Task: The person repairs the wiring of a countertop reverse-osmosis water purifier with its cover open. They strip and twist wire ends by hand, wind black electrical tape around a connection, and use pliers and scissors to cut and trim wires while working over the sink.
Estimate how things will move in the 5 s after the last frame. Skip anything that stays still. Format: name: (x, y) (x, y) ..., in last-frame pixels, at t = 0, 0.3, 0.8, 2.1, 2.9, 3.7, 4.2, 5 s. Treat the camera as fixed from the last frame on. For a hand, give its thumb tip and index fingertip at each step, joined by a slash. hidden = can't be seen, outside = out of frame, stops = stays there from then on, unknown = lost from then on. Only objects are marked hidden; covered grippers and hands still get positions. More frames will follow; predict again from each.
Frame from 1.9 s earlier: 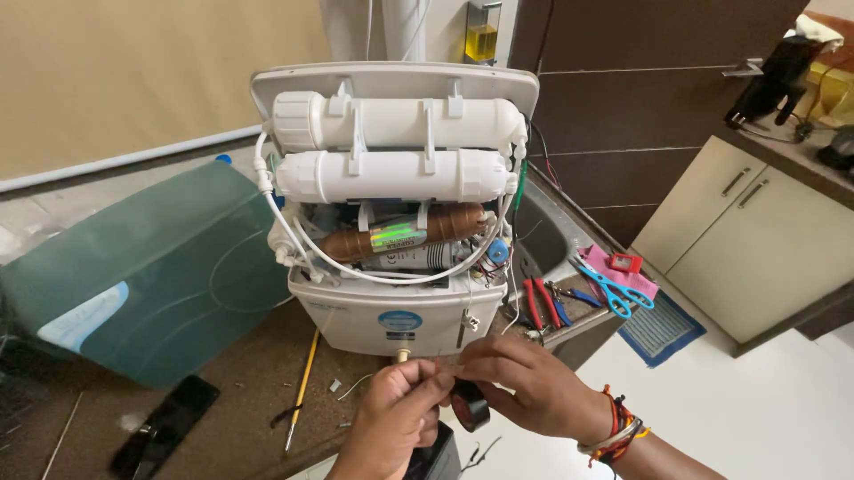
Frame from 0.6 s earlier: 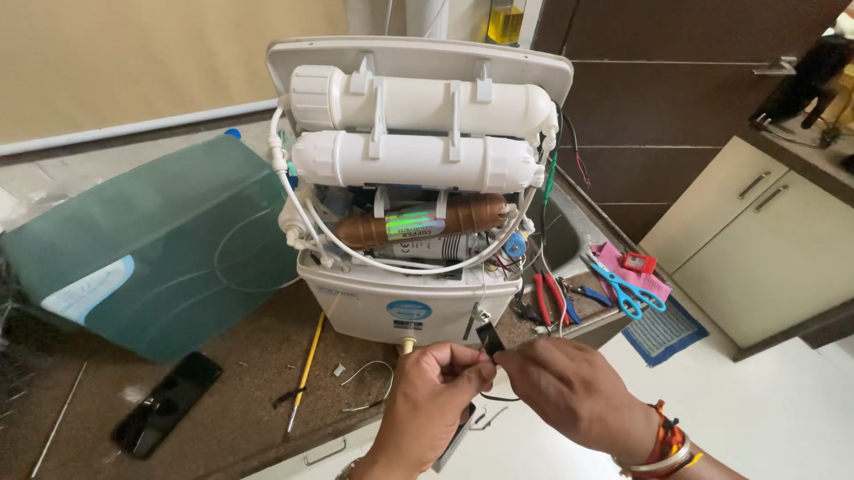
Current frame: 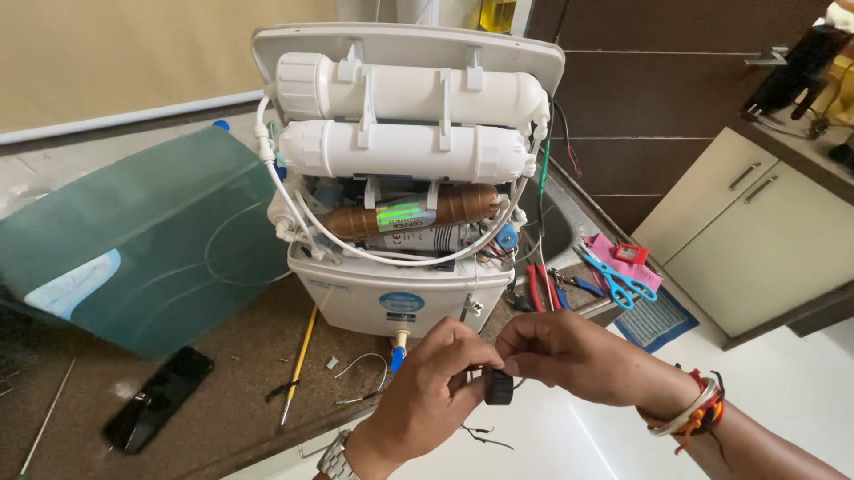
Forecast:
black electrical tape roll: (498, 387) (483, 373) (477, 324) (483, 388) (467, 327) (466, 377) (443, 351) (463, 350)
black power adapter: (449, 422) (451, 423) (454, 423) hidden (461, 426) (445, 428) (435, 429) (436, 447)
thin black and white wires: (510, 376) (511, 382) (484, 364) (488, 364) (468, 367) (470, 352) (467, 357) (473, 381)
left hand: (490, 385)/(497, 361) (477, 371)/(466, 347) (468, 321)/(453, 323) (474, 372)/(468, 359) (449, 332)/(453, 344) (476, 372)/(460, 359) (451, 345)/(445, 370) (462, 388)/(448, 378)
right hand: (508, 368)/(503, 366) (503, 362)/(497, 368) (513, 376)/(495, 347) (494, 361)/(491, 369) (500, 366)/(472, 349) (480, 358)/(481, 373) (492, 412)/(448, 374) (511, 408)/(483, 374)

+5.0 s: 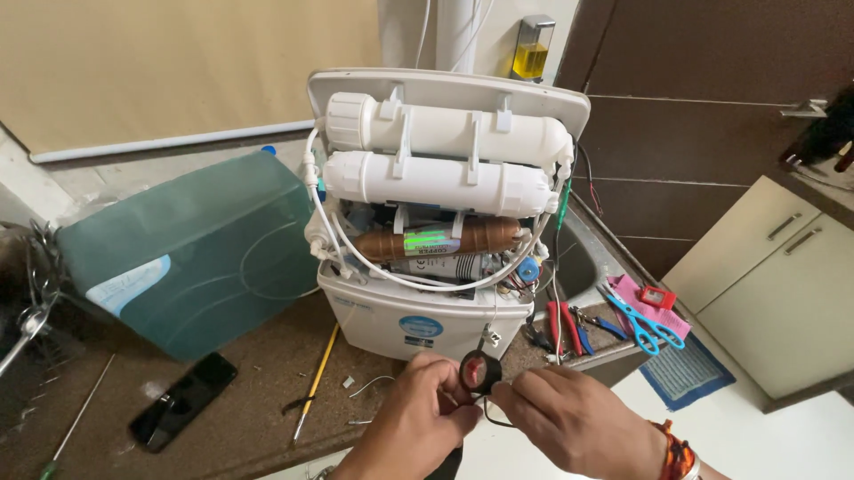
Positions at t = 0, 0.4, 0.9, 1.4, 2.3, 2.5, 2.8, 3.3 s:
black electrical tape roll: (479, 372) (474, 364) (498, 397) (505, 397) (525, 416) (543, 422) (544, 428) (513, 435)
black power adapter: (447, 465) (461, 464) (476, 463) (497, 474) (494, 461) (493, 473) (511, 464) hidden
thin black and white wires: (487, 403) (488, 400) (519, 389) (531, 395) (546, 394) (554, 398) (537, 404) (508, 404)
left hand: (476, 409)/(463, 398) (478, 401)/(465, 370) (486, 398)/(486, 386) (499, 404)/(495, 399) (508, 407)/(512, 411) (522, 411)/(530, 415) (516, 415)/(520, 421) (486, 422)/(489, 427)
right hand: (523, 433)/(498, 395) (512, 418)/(494, 385) (498, 423)/(533, 373) (525, 418)/(589, 361) (544, 415)/(574, 369) (560, 418)/(566, 393) (577, 402)/(574, 375) (639, 334)/(653, 327)

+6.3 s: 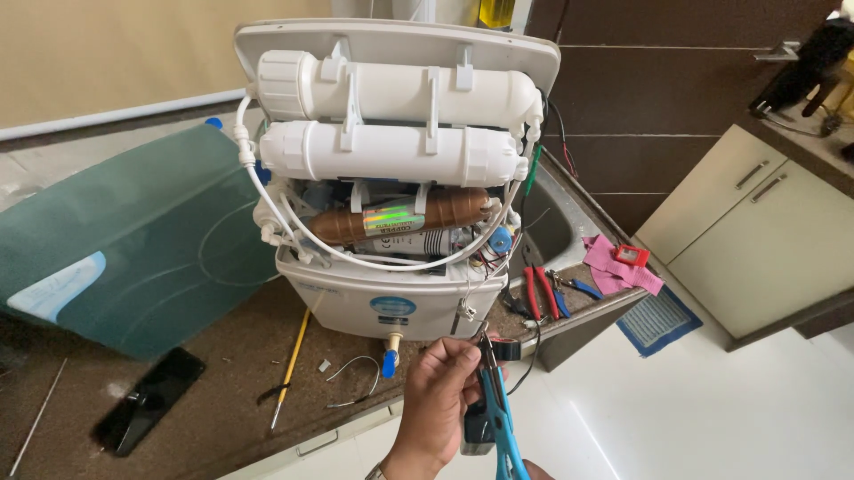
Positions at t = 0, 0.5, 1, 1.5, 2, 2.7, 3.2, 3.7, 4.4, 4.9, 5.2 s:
black electrical tape roll: (504, 351) (490, 353) (488, 374) (491, 380) (497, 393) hidden hidden hidden (496, 402) (508, 387) (511, 396)
blue-handled scissors: hidden (622, 402) (573, 288) (574, 295) (562, 313) stops
black power adapter: (476, 427) (469, 413) (463, 439) (462, 445) (463, 445) (431, 452) (416, 447) (421, 454) (429, 459) (448, 427) (446, 436)
thin black and white wires: (514, 380) (505, 391) (468, 353) (469, 355) (473, 368) (466, 380) (457, 390) (460, 391) (461, 390) (467, 381) (465, 389)
left hand: (472, 348)/(474, 353) (455, 347)/(463, 352) (449, 365)/(457, 371) (451, 365)/(458, 372) (459, 373)/(469, 376) (465, 383)/(469, 388) (447, 381)/(449, 385) (450, 386)/(457, 385) (427, 377)/(455, 372) (450, 401)/(454, 383) (446, 402)/(450, 391)

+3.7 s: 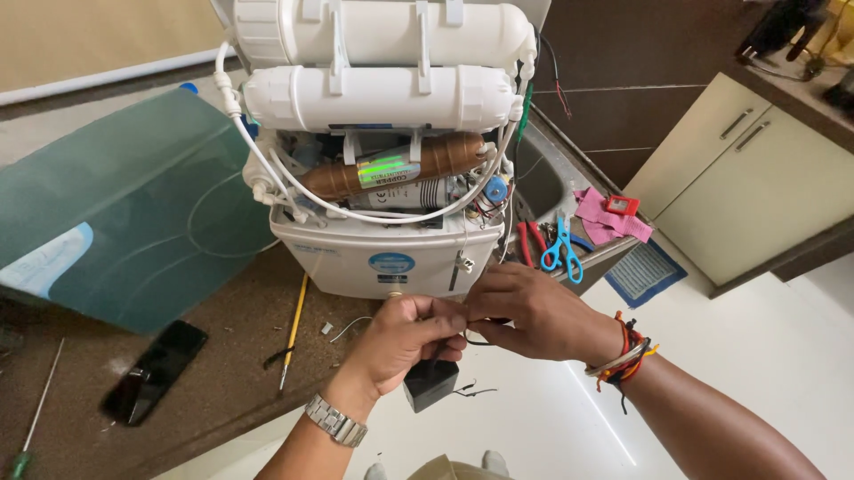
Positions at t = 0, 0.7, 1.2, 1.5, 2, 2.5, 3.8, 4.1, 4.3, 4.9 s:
black electrical tape roll: hidden (505, 323) (516, 308) (519, 316) (615, 310) (520, 271) (483, 288) stops
black power adapter: (431, 384) (441, 384) (455, 359) (455, 365) (441, 378) (409, 382) (369, 387) (357, 366) (385, 389) (435, 296)
thin black and white wires: (467, 323) (468, 319) (473, 313) (472, 319) (456, 324) (416, 327) (412, 292) (416, 290) (446, 295) (474, 186)
left hand: (456, 320)/(462, 320) (435, 308)/(461, 305) (457, 335)/(459, 319) (454, 333)/(457, 324) (422, 329)/(423, 325) (386, 342)/(385, 335) (357, 342)/(355, 336) (332, 318)/(334, 316) (409, 306)/(406, 314) (448, 200)/(454, 205)
right hand: (478, 330)/(467, 320) (481, 337)/(478, 324) (487, 320)/(489, 307) (487, 328)/(491, 315) (585, 322)/(602, 303) (508, 283)/(526, 245) (496, 256)/(473, 234) (513, 228)/(501, 210) (489, 193)/(476, 172) (507, 176)/(502, 167)

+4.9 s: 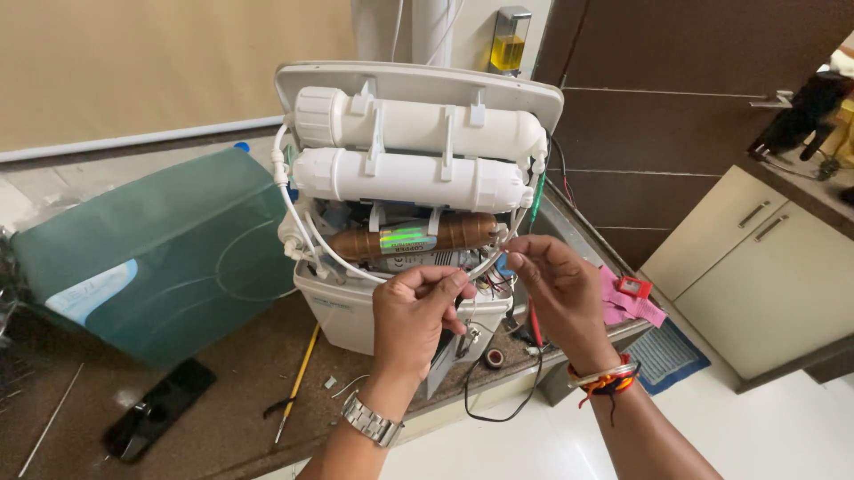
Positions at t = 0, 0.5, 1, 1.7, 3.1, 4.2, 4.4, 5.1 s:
blue-handled scissors: hidden hidden hidden hidden (590, 350) (682, 314) (707, 309) (621, 388)
black power adapter: (442, 363) (448, 353) (458, 359) (476, 381) hidden (505, 408) (533, 422) (573, 390)
thin black and white wires: (486, 264) (488, 271) (510, 275) (545, 319) (545, 322) (558, 327) (579, 329) (626, 301)
left hand: (461, 275)/(466, 279) (479, 269)/(484, 271) (502, 278)/(506, 274) (540, 319)/(543, 317) (528, 318)/(525, 318) (548, 322)/(544, 335) (570, 320)/(565, 330) (626, 309)/(624, 317)
right hand: (516, 259)/(512, 249) (496, 276)/(498, 269) (511, 283)/(526, 257) (558, 329)/(554, 307) (599, 360)/(586, 365) (599, 341)/(607, 327) (612, 334)/(621, 322) (630, 437)/(588, 455)

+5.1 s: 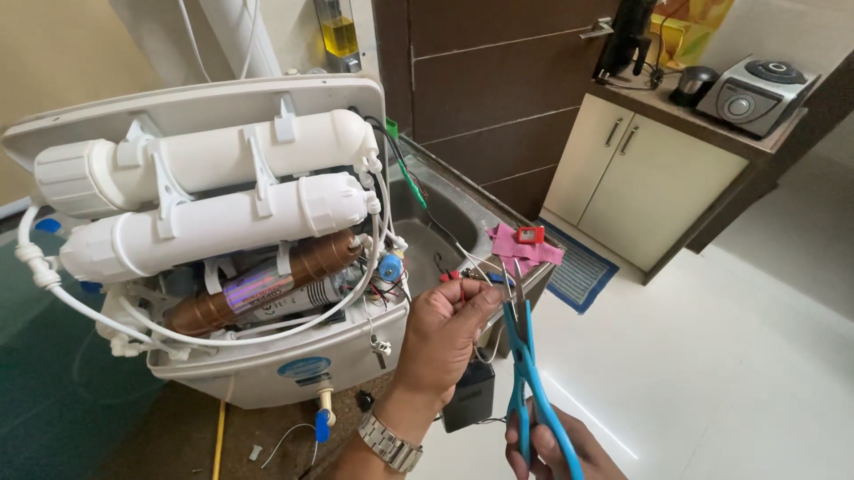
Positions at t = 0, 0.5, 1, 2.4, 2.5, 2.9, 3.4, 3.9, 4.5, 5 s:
blue-handled scissors: (526, 360) (523, 354) (515, 357) (510, 356) (514, 359) (529, 309) (481, 288) (434, 328) stops
black power adapter: (470, 396) (458, 385) (451, 387) (435, 397) (435, 397) (423, 412) (392, 420) (392, 419) (401, 420) (371, 441)
thin black and white wires: (496, 283) (490, 283) (483, 289) (467, 300) (467, 300) (453, 322) (435, 333) (435, 336) (434, 326) (394, 315)
left hand: (498, 292)/(501, 299) (492, 295)/(494, 302) (485, 300)/(488, 306) (475, 311)/(478, 317) (474, 312)/(478, 315) (452, 325)/(452, 332) (424, 335)/(424, 344) (424, 335)/(428, 345) (422, 327)/(425, 332) (366, 324)/(384, 336)
right hand: (543, 410)/(517, 435) (535, 401)/(521, 430) (522, 397)/(523, 438) (510, 407)/(516, 436) (517, 403)/(522, 428) (530, 327)/(547, 350) (468, 307)/(480, 309) (451, 353)/(451, 316) (442, 377)/(453, 379) (409, 324)/(401, 303)

